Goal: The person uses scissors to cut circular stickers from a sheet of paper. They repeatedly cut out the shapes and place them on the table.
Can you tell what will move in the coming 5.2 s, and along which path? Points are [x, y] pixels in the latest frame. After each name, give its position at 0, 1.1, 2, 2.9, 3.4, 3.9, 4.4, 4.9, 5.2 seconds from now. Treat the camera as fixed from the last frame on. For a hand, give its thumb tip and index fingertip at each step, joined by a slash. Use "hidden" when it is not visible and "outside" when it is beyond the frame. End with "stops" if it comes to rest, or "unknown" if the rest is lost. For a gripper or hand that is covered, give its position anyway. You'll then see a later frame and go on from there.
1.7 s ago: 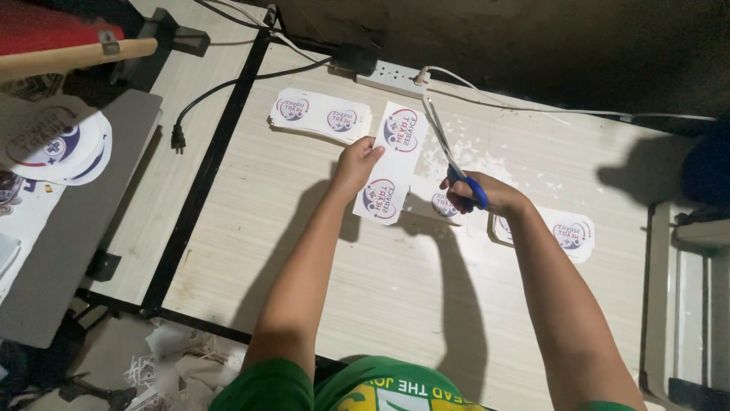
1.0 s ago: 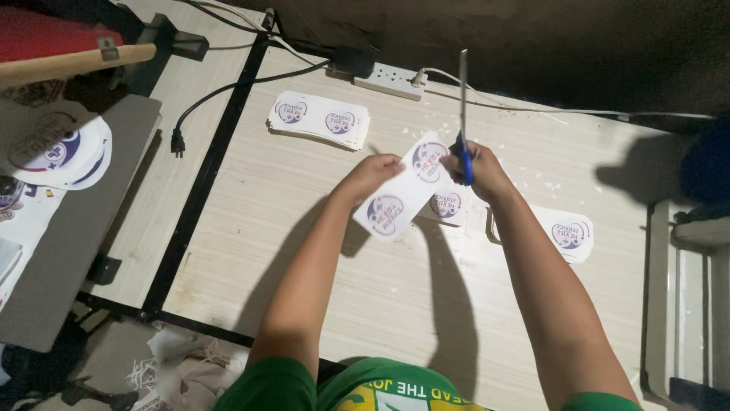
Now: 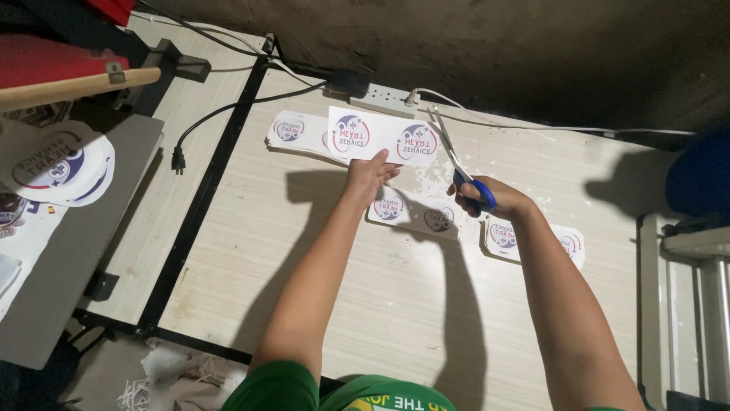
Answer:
blue-handled scissors: [460, 171] [475, 167] [562, 174] [594, 243] [478, 216] [446, 216] [450, 218] stops
white two-logo sticker sheet: [383, 137] [412, 172] [493, 204] [540, 238] stops
white two-logo sticker sheet: [413, 213] [413, 213] [413, 213] [413, 213] [413, 213] [413, 213] [413, 213] [429, 210] [430, 209]
left hand: [385, 150]/[389, 151] [400, 175]/[402, 168] [459, 207]/[466, 181] [502, 236]/[506, 225] [398, 215]/[376, 197] [386, 216]/[382, 204] [381, 218]/[381, 214] [384, 220]/[389, 216] [388, 220]/[393, 217]
right hand: [465, 187]/[452, 194] [476, 180]/[470, 188] [536, 191]/[540, 188] [583, 259]/[591, 255] [479, 236]/[487, 220] [452, 237]/[457, 227] stops

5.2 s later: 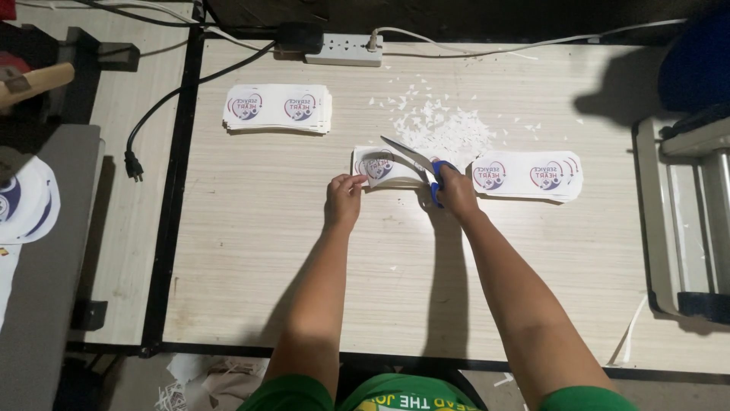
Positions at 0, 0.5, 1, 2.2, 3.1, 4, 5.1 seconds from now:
blue-handled scissors: [429, 167] [436, 158] [417, 179] [477, 173] [479, 163] [478, 151] [490, 170]
white two-logo sticker sheet: [399, 168] [404, 167] [377, 186] [418, 154] [430, 154] [399, 129] [395, 127]
left hand: [360, 185]/[365, 179] [363, 187]/[367, 181] [394, 168]/[402, 167] [408, 156]/[396, 133] [414, 158]/[407, 132] [404, 141]/[408, 145] [395, 140]/[403, 140]
right hand: [438, 188]/[440, 176] [443, 178]/[445, 172] [426, 181]/[427, 169] [487, 198]/[469, 202] [476, 176]/[467, 185] [473, 165]/[463, 168] [511, 186]/[477, 198]

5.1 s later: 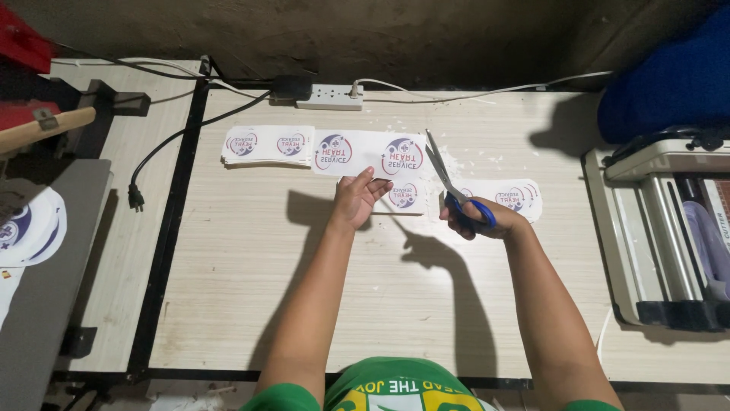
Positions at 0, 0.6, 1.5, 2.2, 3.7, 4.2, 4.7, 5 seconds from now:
blue-handled scissors: [453, 192] [452, 195] [456, 184] [453, 175] [545, 179] [488, 176] [393, 187] [393, 192]
white two-logo sticker sheet: [368, 154] [363, 153] [396, 177] [396, 197] [492, 197] stops
left hand: [371, 168]/[378, 168] [373, 171]/[377, 174] [384, 183]/[381, 158] [386, 193]/[394, 170] [464, 191]/[461, 176] [414, 194]/[410, 180] [358, 215]/[360, 195] [353, 211]/[358, 202]
right hand: [470, 203]/[445, 218] [458, 210]/[449, 219] [466, 194]/[447, 208] [439, 192]/[441, 190] [529, 190]/[536, 191] [482, 189]/[490, 184] [399, 208]/[408, 200] [403, 209]/[406, 200]

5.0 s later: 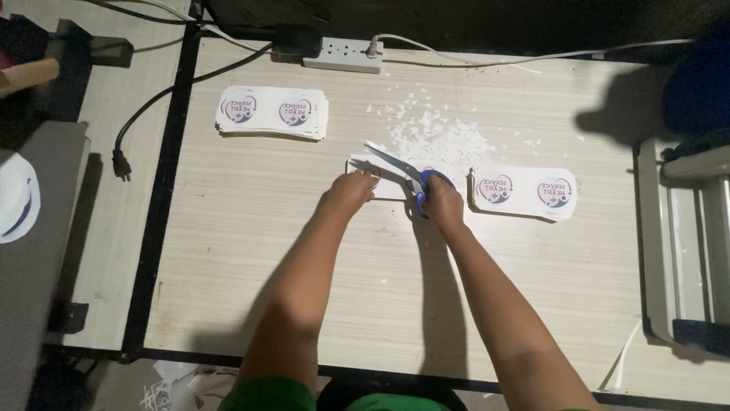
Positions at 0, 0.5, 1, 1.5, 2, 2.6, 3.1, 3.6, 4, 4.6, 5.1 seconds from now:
blue-handled scissors: [415, 176] [411, 174] [413, 175] [413, 173] [413, 174] [454, 182] [473, 196] [471, 194] [449, 189] [449, 173] [453, 153]
white two-logo sticker sheet: [391, 183] [391, 183] [391, 183] [391, 183] [389, 185] [381, 165] [391, 160] [392, 162] [387, 130] [403, 143] [391, 199]
left hand: [369, 194]/[375, 184] [370, 200]/[373, 185] [342, 174]/[344, 167] [349, 180]/[341, 171] [350, 181]/[348, 173] [347, 169]/[345, 160] [342, 162]/[342, 155] [343, 165]/[344, 156] [352, 171]/[352, 161] [369, 179]/[370, 169] [364, 174]/[374, 160]
right hand: [424, 196]/[429, 186] [424, 199]/[428, 181] [424, 200]/[428, 179] [425, 198]/[430, 185] [424, 197]/[428, 182] [438, 205]/[443, 195] [494, 218]/[461, 218] [486, 221]/[463, 218] [453, 206]/[427, 207] [452, 186]/[428, 193] [433, 182]/[451, 161]

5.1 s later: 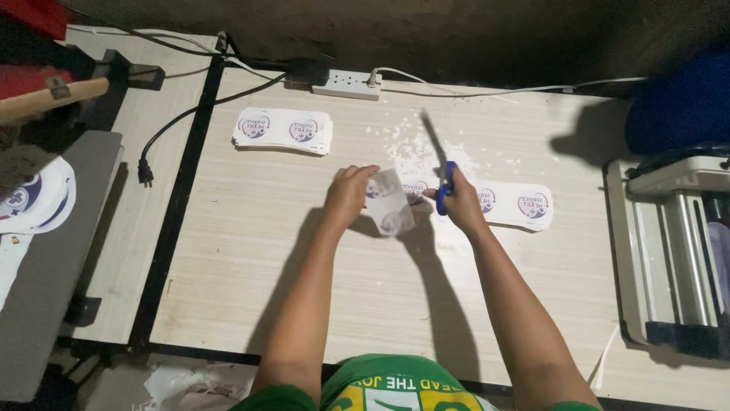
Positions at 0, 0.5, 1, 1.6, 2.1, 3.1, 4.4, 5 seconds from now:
blue-handled scissors: [443, 163] [446, 171] [448, 192] [455, 156] [460, 151] [455, 185] [563, 184] [560, 188]
white two-logo sticker sheet: [388, 202] [400, 198] [393, 198] [405, 217] [393, 169] [373, 160] [514, 200] [513, 197]
left hand: [364, 179]/[374, 167] [389, 184]/[384, 173] [384, 177]/[382, 166] [401, 187]/[404, 179] [400, 175]/[407, 172] [377, 170]/[384, 164] [492, 209]/[486, 191] [487, 205]/[481, 188]
right hand: [425, 188]/[442, 171] [429, 183]/[433, 181] [456, 212]/[445, 215] [434, 182]/[440, 182] [440, 170]/[446, 169] [447, 203]/[451, 209] [561, 209]/[567, 200] [551, 201]/[560, 197]

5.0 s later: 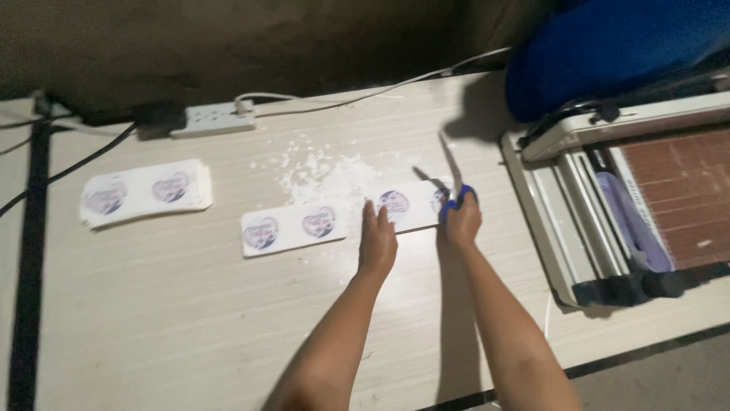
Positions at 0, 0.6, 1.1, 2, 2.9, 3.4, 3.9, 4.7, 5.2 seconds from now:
blue-handled scissors: [457, 185] [296, 227] [301, 230] [306, 223] [305, 223] [305, 221] [351, 219] [354, 246] [356, 246]
white two-logo sticker sheet: [292, 227] [292, 227] [292, 227] [292, 227] [281, 243] [289, 239] [288, 219] [283, 218] [287, 246]
left hand: [392, 221]/[383, 205] [279, 257]/[262, 234] [268, 251]/[271, 244] [260, 248]/[266, 246] [231, 247]/[234, 246] [256, 236]/[234, 239] [267, 236]/[272, 230] [258, 236]/[266, 231] [257, 231]/[259, 224]
right hand: [453, 201]/[460, 195] [316, 243]/[309, 219] [320, 240]/[316, 228] [323, 234]/[323, 231] [321, 236]/[324, 231] [313, 246]/[319, 236] [340, 245]/[347, 237] [359, 267]/[364, 270] [358, 267]/[362, 265]

